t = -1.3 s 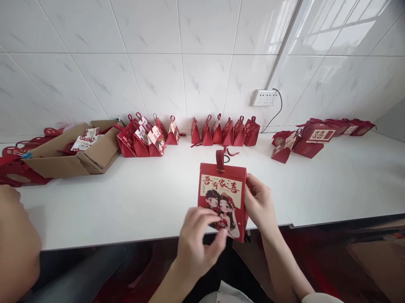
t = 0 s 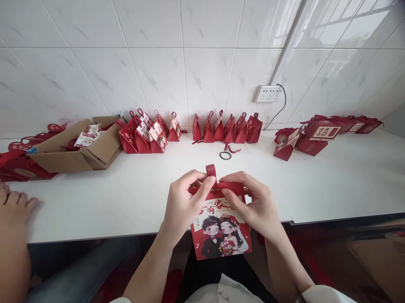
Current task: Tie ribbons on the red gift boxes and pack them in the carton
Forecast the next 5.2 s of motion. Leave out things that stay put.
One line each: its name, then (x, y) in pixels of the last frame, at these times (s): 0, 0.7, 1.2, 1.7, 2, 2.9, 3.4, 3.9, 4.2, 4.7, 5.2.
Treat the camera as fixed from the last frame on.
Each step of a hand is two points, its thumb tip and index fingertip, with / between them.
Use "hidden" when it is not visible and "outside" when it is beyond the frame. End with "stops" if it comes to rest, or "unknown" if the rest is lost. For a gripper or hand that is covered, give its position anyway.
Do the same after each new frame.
red gift box with cartoon wedding couple: (220, 221) (222, 220) (223, 220) (223, 221) (225, 224) (224, 229) (221, 232) stops
left hand: (213, 177)/(213, 186) (213, 179)/(213, 190) (213, 180)/(212, 190) (214, 182)/(213, 192) (217, 186)/(216, 186) (221, 199)/(216, 207) (219, 200)/(216, 208) (214, 195)/(211, 205) (214, 198)/(212, 209) (214, 195)/(210, 206) (214, 194)/(210, 204)
right hand: (225, 190)/(221, 183) (221, 187)/(220, 187) (220, 189)/(221, 188) (218, 191)/(221, 191) (221, 189)/(223, 190) (222, 190)/(223, 192) (221, 190)/(221, 185) (219, 198)/(221, 202) (221, 198)/(224, 206) (221, 199)/(223, 204) (221, 195)/(221, 202)

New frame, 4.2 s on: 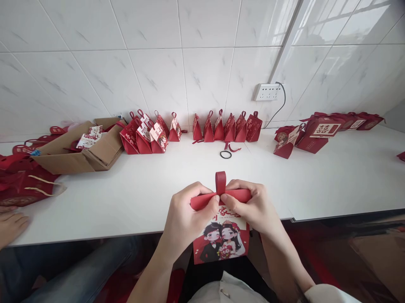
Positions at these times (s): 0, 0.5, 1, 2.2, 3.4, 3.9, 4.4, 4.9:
left hand: (215, 196)/(212, 207) (214, 193)/(210, 203) (214, 192)/(210, 202) (215, 190)/(213, 196) (211, 187)/(209, 197) (211, 188)/(213, 197) (211, 193)/(214, 203) (212, 194)/(215, 203)
right hand: (221, 196)/(224, 203) (221, 196)/(224, 202) (221, 192)/(221, 200) (222, 192)/(221, 198) (224, 187)/(223, 197) (231, 183)/(225, 198) (232, 194)/(231, 202) (233, 195)/(231, 203)

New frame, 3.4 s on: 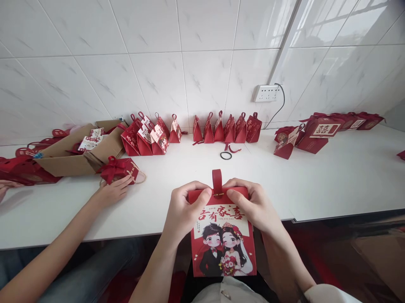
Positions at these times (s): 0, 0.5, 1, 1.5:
right hand: (224, 189)/(224, 198) (231, 184)/(225, 199) (233, 195)/(231, 203) (233, 196)/(232, 204)

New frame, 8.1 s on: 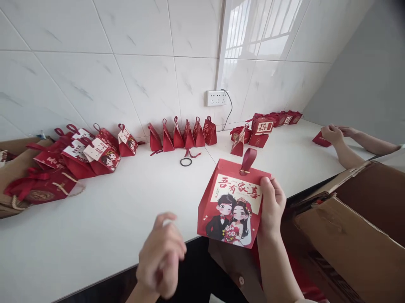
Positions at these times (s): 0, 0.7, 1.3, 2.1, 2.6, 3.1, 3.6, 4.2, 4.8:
red gift box with cartoon wedding couple: (233, 204) (217, 218) (225, 212) (233, 179) (235, 225) (226, 215) (227, 219) (226, 218) (238, 180)
right hand: (262, 177)/(259, 185) (233, 190)/(231, 196) (240, 191)/(237, 183) (254, 202)/(254, 211) (241, 187)/(245, 190) (236, 186)/(239, 191) (229, 186)/(236, 194) (232, 185)/(235, 191) (259, 171)/(247, 176)

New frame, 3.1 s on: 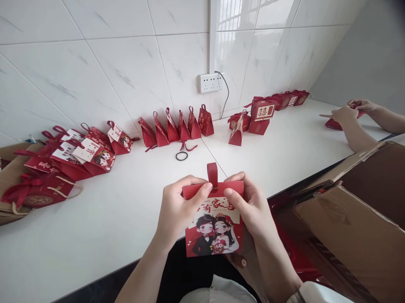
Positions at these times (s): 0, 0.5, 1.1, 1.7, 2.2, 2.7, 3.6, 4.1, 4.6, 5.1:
red gift box with cartoon wedding couple: (213, 219) (214, 222) (214, 222) (229, 177) (235, 176) (264, 173) (304, 213) (299, 212) (290, 212) (282, 209)
left hand: (210, 183)/(209, 191) (209, 185)/(209, 194) (209, 183)/(208, 191) (200, 166)/(205, 154) (233, 182)/(217, 155) (224, 157)/(240, 160) (304, 163)/(288, 174) (294, 175)/(286, 174) (281, 174)/(278, 173) (281, 160)/(273, 172)
right hand: (223, 187)/(228, 190) (217, 186)/(226, 194) (220, 185)/(225, 191) (253, 165)/(241, 171) (245, 175)/(238, 175) (293, 171)/(279, 172) (332, 195)/(314, 186) (325, 197)/(311, 188) (314, 196)/(301, 186) (307, 194)/(292, 185)

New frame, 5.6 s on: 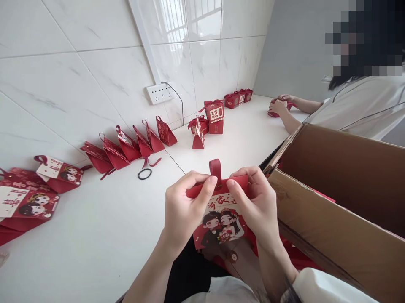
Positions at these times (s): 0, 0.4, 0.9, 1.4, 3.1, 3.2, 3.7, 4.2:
red gift box with cartoon wedding couple: (218, 215) (220, 218) (223, 220) (225, 217) (385, 215) (390, 216) (351, 168) (296, 159)
left hand: (214, 178)/(215, 188) (212, 180)/(215, 189) (213, 179)/(216, 189) (215, 178)/(217, 185) (304, 191)/(302, 191) (306, 191)/(303, 191) (311, 191)/(304, 190) (314, 193)/(304, 191)
right hand: (229, 181)/(233, 181) (222, 184)/(233, 185) (223, 185)/(233, 186) (237, 183)/(236, 179) outside outside (369, 155)/(372, 161) (301, 158)/(306, 158)

